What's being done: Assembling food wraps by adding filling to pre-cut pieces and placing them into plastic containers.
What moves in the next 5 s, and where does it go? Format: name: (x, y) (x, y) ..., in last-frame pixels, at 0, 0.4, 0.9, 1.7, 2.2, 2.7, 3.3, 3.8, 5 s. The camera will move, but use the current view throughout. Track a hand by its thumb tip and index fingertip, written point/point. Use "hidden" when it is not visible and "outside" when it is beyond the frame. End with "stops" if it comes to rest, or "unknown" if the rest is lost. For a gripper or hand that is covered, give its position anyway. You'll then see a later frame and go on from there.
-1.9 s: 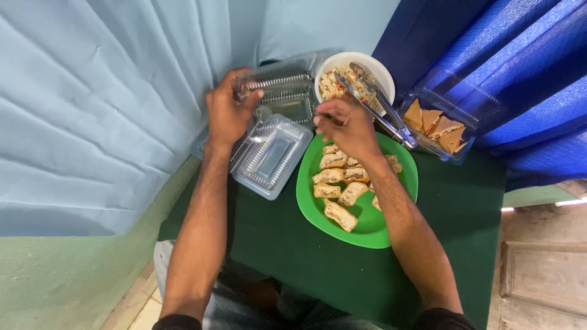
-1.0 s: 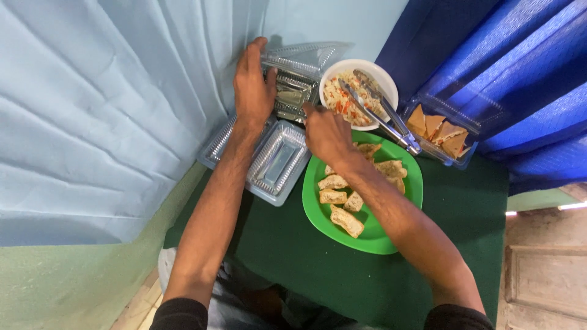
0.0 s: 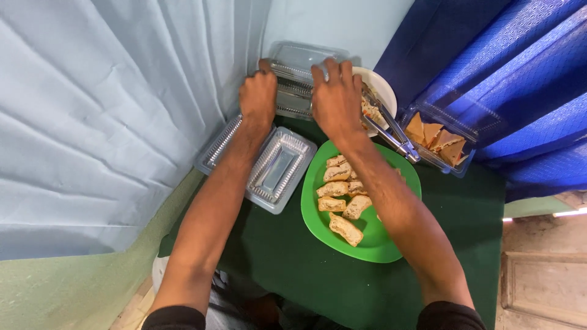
left hand: (261, 91)/(261, 74) (264, 83)/(262, 79) (257, 100)/(260, 95) (286, 144)/(290, 115) (285, 133)/(279, 115) (285, 130)/(278, 115) (287, 130)/(277, 114) (289, 131)/(273, 112) (298, 125)/(290, 107)
right hand: (321, 92)/(317, 67) (331, 68)/(328, 47) (321, 55)/(315, 59) (319, 60)/(317, 39) (314, 54)/(318, 58) (316, 57)/(320, 47) (314, 120)/(328, 113) (332, 129)/(336, 122) (339, 133)/(348, 129)

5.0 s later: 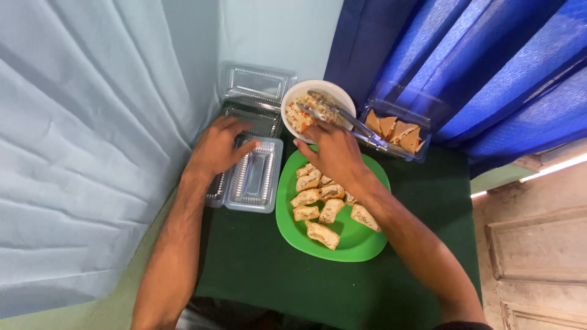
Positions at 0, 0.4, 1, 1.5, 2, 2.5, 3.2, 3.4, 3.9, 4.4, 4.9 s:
metal tongs: (344, 121) (344, 121) (344, 121) (344, 121) (344, 121) (344, 121) (348, 121) (352, 111) (360, 118) (351, 126) (346, 129)
left hand: (260, 141)/(251, 126) (276, 135)/(258, 144) (283, 119)/(270, 135) (261, 129)/(268, 123) (252, 151)/(260, 139) (251, 154)/(263, 141) (259, 118)/(249, 140) (282, 129)/(279, 129) (295, 130)/(280, 141) (303, 140)/(286, 153) (310, 153)/(296, 157)
right hand: (298, 143)/(306, 138) (333, 127)/(332, 127) (340, 126)/(346, 125) (347, 117)/(337, 116) (329, 128)/(323, 125) (330, 132)/(323, 127) (341, 129)/(351, 107) (350, 122)/(358, 102) (351, 132)/(368, 113) (359, 142)/(362, 135) (340, 150)/(353, 124)

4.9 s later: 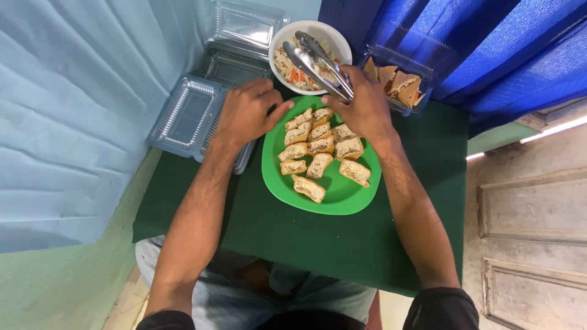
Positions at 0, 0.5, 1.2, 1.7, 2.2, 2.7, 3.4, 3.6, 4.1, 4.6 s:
metal tongs: (330, 75) (333, 72) (341, 74) (341, 74) (341, 74) (341, 74) (333, 65) (332, 66) (327, 73) (347, 61)
piece of fried tofu: (309, 189) (309, 189) (309, 189) (307, 189) (316, 169) (314, 68) (241, 44) (238, 47) stops
left hand: (291, 102)/(276, 107) (286, 92)/(268, 104) (296, 100)/(288, 101) (302, 133)/(297, 134) (311, 124)/(305, 127) (313, 95)/(306, 46) (257, 66)/(224, 19) (253, 66)/(221, 23) (248, 66)/(211, 23) (251, 67)/(216, 24)
right hand: (325, 99)/(339, 70) (322, 91)/(348, 63) (321, 126)/(323, 125) (313, 190)/(310, 182) (321, 167)/(320, 164) (321, 69)/(324, 73) (327, 79)/(339, 54) (325, 82)/(337, 55) (329, 91)/(333, 62) (350, 74)/(358, 56)

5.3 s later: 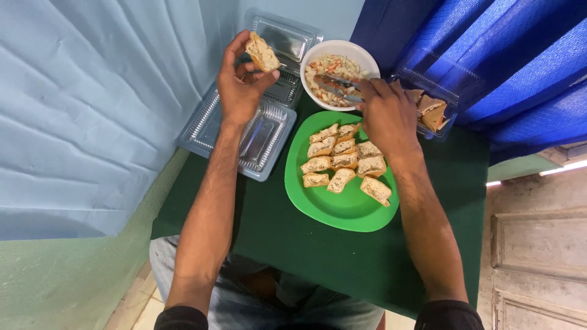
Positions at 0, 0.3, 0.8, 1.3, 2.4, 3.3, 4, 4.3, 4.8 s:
metal tongs: (360, 95) (371, 87) (362, 92) (372, 87) (380, 96) (360, 94) (350, 89) (341, 96) (341, 94)
piece of fried tofu: (262, 53) (277, 60) (282, 64) (284, 65) (284, 66) (284, 68) (288, 71) stops
left hand: (278, 72)/(247, 34) (290, 82)/(262, 40) (295, 84)/(271, 45) (297, 85)/(273, 46) (295, 83)/(279, 51) (296, 87)/(279, 51) (299, 91)/(282, 53) (303, 94)/(287, 51) (305, 96)/(286, 51)
right hand: (360, 106)/(360, 80) (372, 99)/(377, 79) (360, 111)/(366, 79) (371, 101)/(381, 77) (381, 109)/(389, 99) (362, 105)/(361, 82) (357, 100)/(357, 80) (347, 106)/(348, 85) (347, 106)/(348, 85)

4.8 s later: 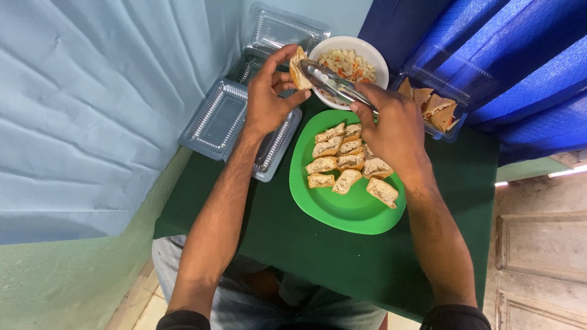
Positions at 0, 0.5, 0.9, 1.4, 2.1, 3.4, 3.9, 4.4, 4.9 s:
metal tongs: (349, 93) (348, 93) (346, 94) (375, 78) (372, 91) (369, 86) (349, 95) (343, 103) (345, 103)
piece of fried tofu: (299, 69) (300, 69) (302, 69) (289, 59) (284, 64) (289, 67) (291, 68) (294, 67) (297, 69)
left hand: (311, 94)/(293, 47) (311, 94)/(293, 47) (311, 94)/(297, 49) (297, 81)/(279, 49) (269, 57)/(272, 57) (284, 71)/(280, 59) (285, 72)/(283, 60) (291, 76)/(290, 62) (294, 77)/(292, 62)
right hand: (356, 105)/(356, 83) (354, 108)/(356, 85) (351, 108)/(353, 85) (378, 97)/(386, 74) (369, 103)/(378, 91) (370, 100)/(377, 85) (355, 107)/(357, 89) (346, 113)/(349, 95) (346, 113)/(347, 96)

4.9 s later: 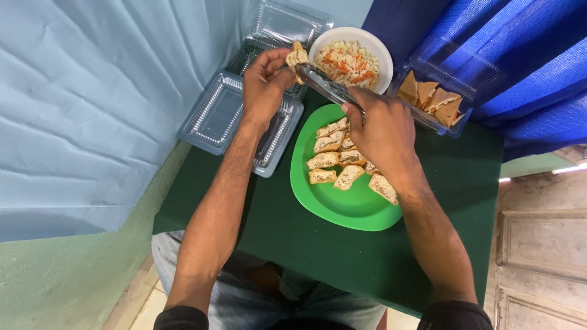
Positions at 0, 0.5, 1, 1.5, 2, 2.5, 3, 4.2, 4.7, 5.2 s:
metal tongs: (347, 96) (347, 89) (344, 92) (346, 89) (344, 91) (368, 73) (367, 87) (368, 86) (365, 83) (346, 94)
left hand: (294, 70)/(292, 53) (289, 68)/(288, 53) (294, 70)/(291, 54) (290, 67)/(289, 54) (293, 69)/(294, 56) (282, 63)/(282, 50) (283, 63)/(275, 50) (285, 66)/(281, 53) (285, 67)/(283, 53) (293, 70)/(290, 54)
right hand: (348, 107)/(349, 89) (351, 104)/(353, 83) (345, 105)/(349, 88) (350, 103)/(352, 84) (346, 104)/(349, 88) (371, 91)/(377, 65) (370, 101)/(374, 81) (367, 99)/(373, 75) (369, 97)/(373, 76) (348, 105)/(351, 85)

